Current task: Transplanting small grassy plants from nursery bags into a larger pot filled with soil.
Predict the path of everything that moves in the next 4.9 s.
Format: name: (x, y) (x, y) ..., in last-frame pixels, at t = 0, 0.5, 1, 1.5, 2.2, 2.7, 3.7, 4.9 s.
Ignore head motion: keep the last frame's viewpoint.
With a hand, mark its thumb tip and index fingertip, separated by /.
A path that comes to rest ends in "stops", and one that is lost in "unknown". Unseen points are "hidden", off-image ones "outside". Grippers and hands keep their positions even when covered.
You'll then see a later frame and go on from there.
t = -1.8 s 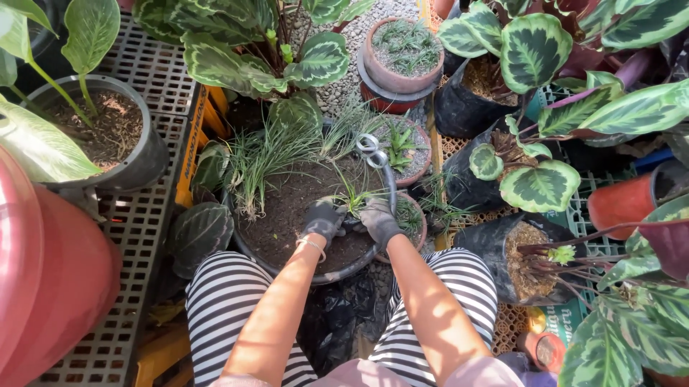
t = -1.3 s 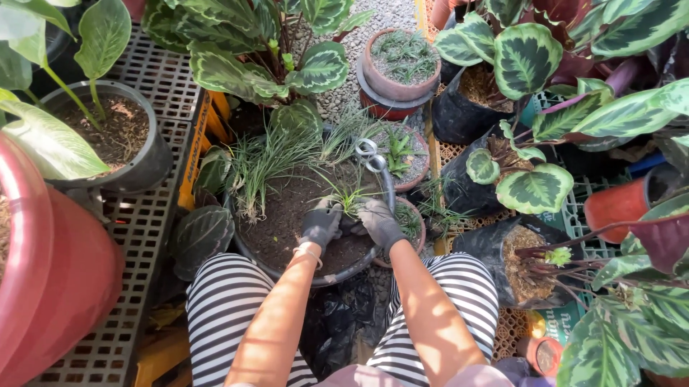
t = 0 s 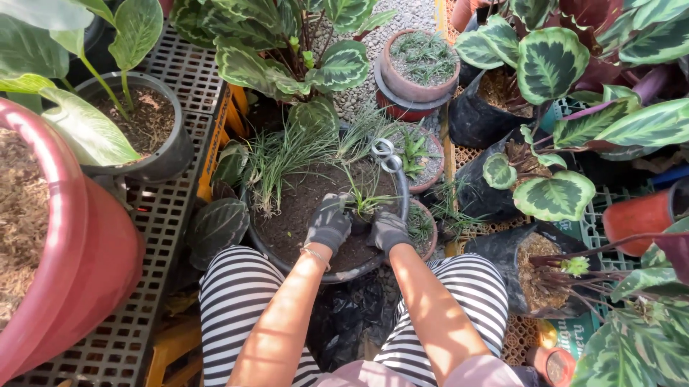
left hand: (347, 210)/(352, 203) (368, 208)/(358, 195) (362, 197)/(354, 197) (343, 214)/(347, 203) (346, 220)/(353, 219) (342, 218)/(350, 212) (347, 212)/(352, 211) (354, 218)/(361, 204)
right hand: (369, 229)/(378, 228) (393, 222)/(394, 222) (383, 193)/(377, 193) (362, 245)/(377, 236) (342, 260)/(358, 243) (336, 258)/(341, 250) (375, 199)/(367, 195) (388, 226)/(393, 227)

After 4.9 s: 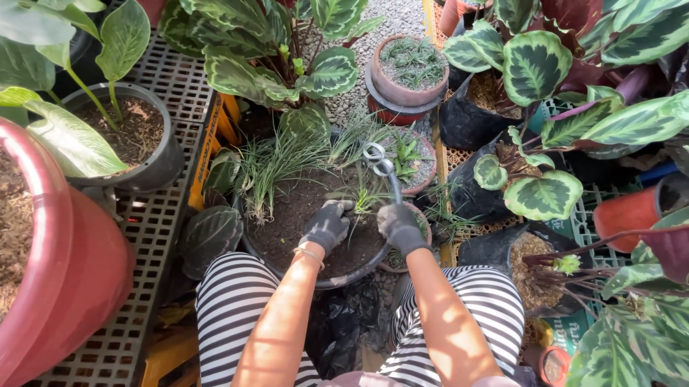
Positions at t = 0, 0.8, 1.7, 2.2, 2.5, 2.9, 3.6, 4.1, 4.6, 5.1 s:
small black pot with grassy plant: (361, 216) (357, 216) (357, 217) (352, 218) (352, 222) (347, 222) (350, 220) (347, 217) (359, 211) (369, 239)
left hand: (345, 220)/(352, 206) (342, 215)/(348, 206) (345, 218)/(347, 207) (345, 219)/(346, 218) (345, 215)/(349, 218) (339, 215)/(341, 216) (338, 219)/(342, 219) (335, 206)/(331, 212) (307, 196)/(322, 202) (327, 217)/(350, 215)
right hand: (379, 227)/(384, 228) (366, 200)/(371, 204) (382, 209)/(374, 203) (364, 216)/(369, 219) (353, 222)/(364, 223) (358, 234)/(363, 226) (369, 229)/(373, 230) (345, 230)/(355, 211) (334, 230)/(373, 185) (325, 260)/(382, 202)

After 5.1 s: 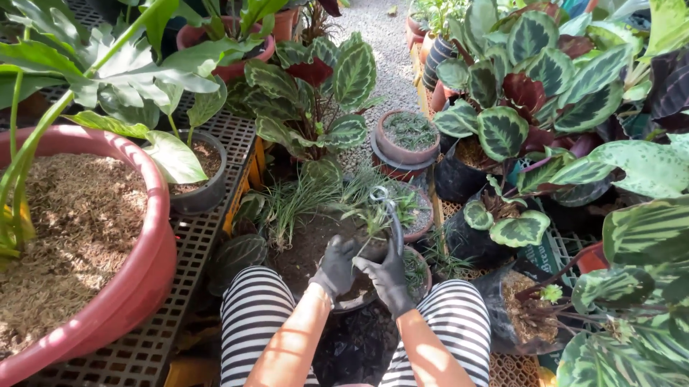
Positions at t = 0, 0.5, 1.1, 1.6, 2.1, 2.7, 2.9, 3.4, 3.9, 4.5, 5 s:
small black pot with grassy plant: (374, 245) (372, 247) (364, 248) (359, 247) (364, 241) (366, 247) (367, 244) (353, 249) (366, 246) (361, 250) (371, 240)
left hand: (338, 239)/(357, 241) (344, 239)/(359, 241) (354, 218)/(362, 222) (346, 215)/(361, 230) (313, 249)/(335, 244) (347, 240)/(358, 250) (322, 247)/(346, 244) (333, 240)/(355, 243) (322, 253)/(344, 252) (340, 240)/(355, 247) (324, 248)/(346, 249)
right hand: (338, 259)/(384, 218) (351, 251)/(369, 236) (346, 258)/(377, 222) (346, 270)/(344, 255) (345, 255)/(373, 223) (340, 260)/(367, 236) (352, 253)/(376, 232) (340, 272)/(362, 236) (360, 249)/(375, 238) (339, 270)/(363, 237) (349, 247)/(376, 227)

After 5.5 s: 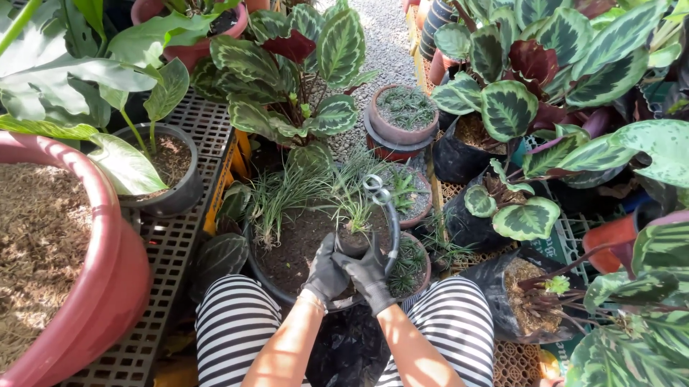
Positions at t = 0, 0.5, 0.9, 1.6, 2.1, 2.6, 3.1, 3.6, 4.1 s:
small black pot with grassy plant: (353, 240) (365, 236) (363, 236) (376, 230) (366, 236) (368, 236) (363, 234) (363, 236) (360, 238)
left hand: (337, 233)/(354, 234) (352, 241)/(338, 223) (341, 233)/(335, 232) (337, 239)/(329, 246) (338, 232)/(351, 223) (311, 242)/(333, 239) (344, 233)/(354, 226) (336, 227)/(355, 223) (335, 235)/(354, 233)
right hand: (332, 256)/(367, 225) (350, 250)/(379, 220) (348, 249)/(376, 222) (352, 236)/(397, 204) (342, 252)/(374, 219) (341, 248)/(366, 217) (337, 245)/(374, 218) (339, 248)/(378, 219) (331, 251)/(371, 217)

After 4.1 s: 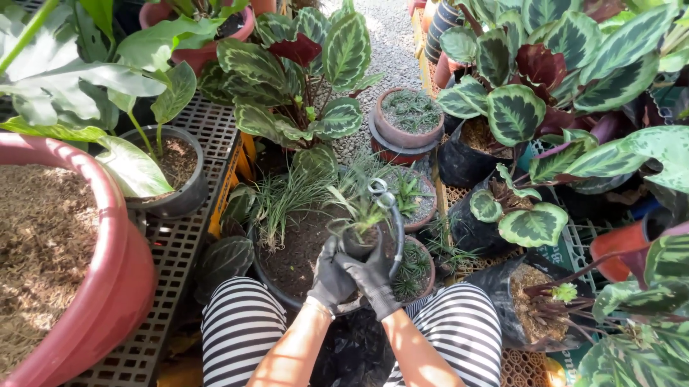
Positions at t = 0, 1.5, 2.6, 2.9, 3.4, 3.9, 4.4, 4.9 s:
left hand: (335, 236)/(355, 234) (343, 234)/(358, 230) (352, 239)/(362, 235) (356, 240)/(358, 217) (368, 242)/(350, 221) (364, 242)/(346, 225) (356, 230)/(355, 213) (355, 233)/(355, 226)
right hand: (331, 253)/(372, 218) (340, 253)/(360, 231) (346, 256)/(367, 233) (348, 255)/(365, 241) (346, 251)/(361, 236) (347, 261)/(364, 246) (350, 258)/(370, 234) (356, 254)/(369, 250)

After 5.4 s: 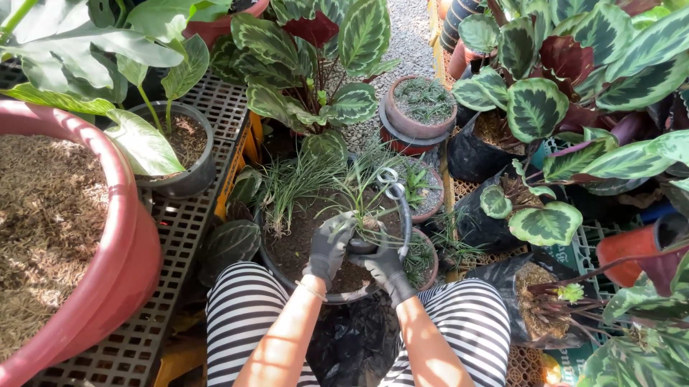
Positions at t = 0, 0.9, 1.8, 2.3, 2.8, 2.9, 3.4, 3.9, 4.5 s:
left hand: (355, 221)/(353, 218) (352, 224)/(352, 222) (339, 226)/(338, 222) (338, 224)/(335, 222) (341, 228)/(335, 231) (342, 223)/(337, 230) (320, 214)/(342, 222) (345, 226)/(363, 226) (325, 232)/(346, 231)
right hand: (359, 250)/(372, 232) (355, 249)/(363, 237) (343, 248)/(356, 229) (363, 232)/(360, 243) (343, 259)/(359, 241) (345, 256)/(361, 244) (347, 249)/(361, 229) (348, 248)/(363, 229) (344, 238)/(369, 225)

